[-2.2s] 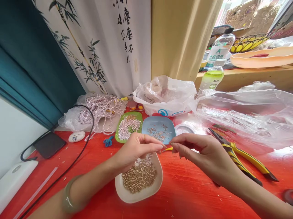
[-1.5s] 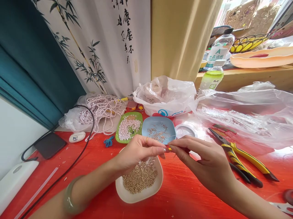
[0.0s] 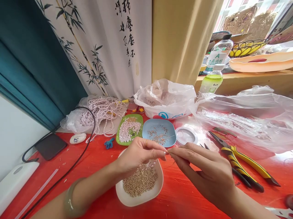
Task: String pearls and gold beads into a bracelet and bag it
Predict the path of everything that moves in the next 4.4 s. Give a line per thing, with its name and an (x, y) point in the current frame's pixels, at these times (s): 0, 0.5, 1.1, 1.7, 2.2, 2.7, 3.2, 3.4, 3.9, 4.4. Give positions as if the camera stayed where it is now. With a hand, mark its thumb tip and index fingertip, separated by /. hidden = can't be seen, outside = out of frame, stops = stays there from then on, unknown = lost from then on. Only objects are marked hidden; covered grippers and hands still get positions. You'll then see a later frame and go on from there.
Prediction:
left hand: (168, 154)/(167, 156) (169, 156)/(167, 154) (169, 156)/(167, 153) (169, 157)/(167, 154) (169, 156)/(168, 155) (169, 155)/(168, 155) (165, 144)/(170, 151) (166, 150)/(168, 153) (164, 149)/(164, 154) (166, 151)/(167, 160)
right hand: (176, 153)/(168, 155) (175, 151)/(169, 156) (175, 153)/(171, 159) (175, 153)/(171, 160) (175, 154)/(171, 160) (176, 153)/(171, 157) (175, 147)/(171, 151) (172, 147)/(169, 152) (170, 154)/(158, 145) (174, 154)/(158, 142)

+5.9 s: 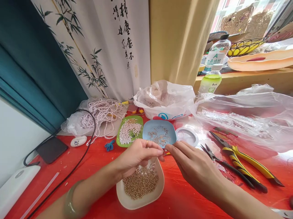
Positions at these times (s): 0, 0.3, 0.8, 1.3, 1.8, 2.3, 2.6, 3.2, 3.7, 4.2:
pearl and gold bead strand: (147, 168) (147, 169) (147, 167) (148, 167) (147, 167) (150, 162) (152, 162) (168, 166) (211, 152) (225, 158)
left hand: (164, 151)/(164, 154) (166, 151)/(166, 156) (165, 151)/(162, 150) (165, 151)/(161, 151) (160, 142)/(164, 148) (154, 134)/(157, 126) (156, 138)/(153, 122) (183, 132)/(177, 114) (201, 140)/(211, 147) (199, 161)/(232, 174)
right hand: (176, 153)/(167, 152) (176, 154)/(167, 153) (174, 152)/(170, 159) (176, 152)/(168, 157) (173, 151)/(167, 156) (174, 145)/(163, 140) (173, 145)/(164, 145) (179, 123)/(183, 141) (257, 50)/(247, 68) (264, 59)/(259, 66)

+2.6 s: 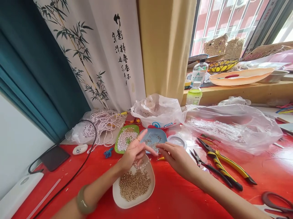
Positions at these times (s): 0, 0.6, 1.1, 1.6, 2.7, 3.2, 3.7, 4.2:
pearl and gold bead strand: (144, 164) (152, 162) (177, 147) (188, 152) (180, 156) (169, 151) (170, 147) (160, 140)
left hand: (146, 142)/(146, 130) (163, 135)/(162, 122) (174, 140)/(184, 146) (173, 156)/(194, 164) (175, 199)/(175, 163) (174, 142)/(175, 142) (175, 133)/(175, 134) (161, 125)/(160, 126)
right hand: (161, 149)/(154, 149) (159, 129)/(161, 142) (188, 87)/(185, 96) (204, 88)/(201, 92) (179, 105)/(177, 112) (176, 106)/(174, 111) (169, 109)/(166, 113) (162, 126)/(157, 128)

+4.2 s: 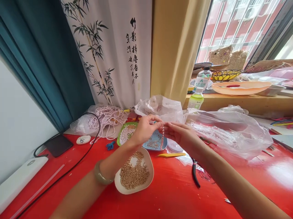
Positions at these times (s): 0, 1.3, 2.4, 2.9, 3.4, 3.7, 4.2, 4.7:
pearl and gold bead strand: (163, 136) (147, 124) (157, 135) (163, 146) (156, 136) (144, 132) (142, 128) (144, 128)
left hand: (165, 123)/(164, 124) (138, 109)/(137, 111) (161, 128)/(160, 130) (169, 138)/(168, 139) (156, 120)/(155, 123) (140, 111)/(139, 113) (134, 110)/(133, 111) (134, 113)/(133, 114)
right hand: (166, 124)/(161, 125) (154, 131)/(152, 134) (163, 122)/(159, 122) (165, 125)/(164, 125) (160, 125)/(154, 129) (151, 137)/(146, 141) (149, 143)/(145, 146) (153, 141)/(156, 148)

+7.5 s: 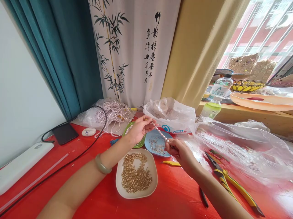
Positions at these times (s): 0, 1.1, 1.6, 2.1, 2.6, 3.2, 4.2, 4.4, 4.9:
pearl and gold bead strand: (160, 133) (162, 132) (162, 133) (162, 133) (164, 135) (165, 138) stops
left hand: (152, 119)/(151, 120) (153, 122)/(153, 123) (155, 123)/(154, 124) (156, 125)/(156, 125) (158, 126)/(157, 126) (161, 128)/(159, 128) (166, 131)/(161, 132) (168, 132)/(162, 132) (169, 132)/(163, 133)
right hand: (169, 142)/(174, 152) (171, 139)/(173, 148) (170, 142)/(169, 147) stops

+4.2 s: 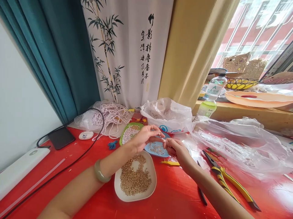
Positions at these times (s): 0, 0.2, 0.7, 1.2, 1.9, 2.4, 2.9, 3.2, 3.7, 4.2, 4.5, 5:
pearl and gold bead strand: (163, 141) (163, 139) (164, 139) (165, 139) (166, 140) (168, 148) (170, 156) (174, 154) (170, 158) (165, 167) (165, 168) (154, 164)
left hand: (163, 132)/(159, 133) (164, 132)/(159, 133) (166, 132)/(160, 134) (166, 131)/(162, 134) (166, 134)/(163, 136) (172, 145)/(168, 146) (168, 151)/(169, 152) (154, 144)/(156, 144) (141, 145)/(144, 147) (144, 161)/(150, 168) (145, 165)/(148, 169) (151, 149)/(149, 152)
right hand: (166, 143)/(166, 149) (167, 142)/(169, 149) (168, 141)/(167, 148) (167, 142)/(169, 149) (164, 138)/(171, 149) (168, 135)/(165, 138) (173, 131)/(173, 133) (168, 135)/(168, 139) (163, 136)/(165, 142) (152, 147)/(155, 154) (153, 148)/(154, 154) (151, 154)/(153, 162)

